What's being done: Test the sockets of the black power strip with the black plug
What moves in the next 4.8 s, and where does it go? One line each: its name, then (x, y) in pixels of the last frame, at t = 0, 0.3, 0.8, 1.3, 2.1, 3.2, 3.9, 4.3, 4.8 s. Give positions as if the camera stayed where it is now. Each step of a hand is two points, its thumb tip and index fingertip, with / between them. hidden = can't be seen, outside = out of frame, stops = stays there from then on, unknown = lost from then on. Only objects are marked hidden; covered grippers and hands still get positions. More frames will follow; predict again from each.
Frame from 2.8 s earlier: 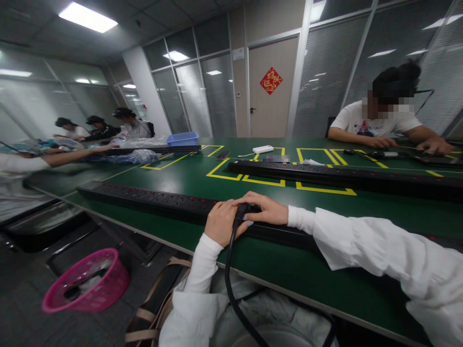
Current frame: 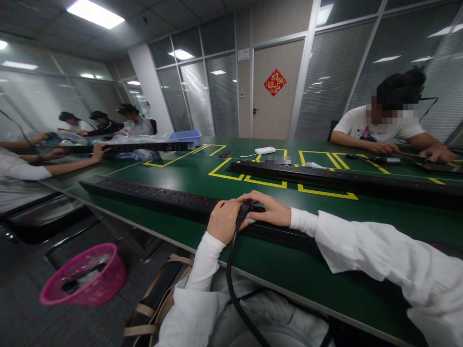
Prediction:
black plug with cable: (244, 210) (243, 210) (243, 210) (244, 210) (244, 210) (255, 210) (254, 210) (254, 213) (252, 216)
left hand: (248, 216)/(244, 204) (249, 217)/(245, 203) (248, 218)/(244, 204) (248, 218)/(245, 200) (248, 218)/(246, 199) (263, 222)/(254, 206) (262, 220)/(255, 209) (263, 224)/(255, 207) (263, 226)/(257, 200)
right hand: (249, 215)/(238, 200) (249, 215)/(238, 199) (250, 214)/(238, 201) (250, 214)/(239, 203) (251, 213)/(240, 203) (259, 213)/(250, 200) (259, 214)/(249, 202) stops

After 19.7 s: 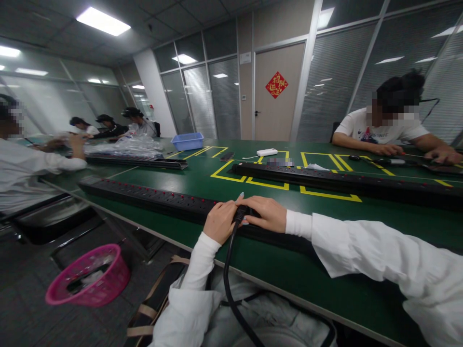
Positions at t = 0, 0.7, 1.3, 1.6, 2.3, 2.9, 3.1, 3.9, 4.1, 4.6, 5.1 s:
left hand: (246, 219)/(244, 199) (247, 220)/(244, 199) (247, 220)/(245, 200) (248, 221)/(245, 200) (246, 219)/(244, 202) (246, 218)/(244, 205) (247, 220)/(244, 206) (251, 220)/(249, 202) (251, 219)/(249, 209) stops

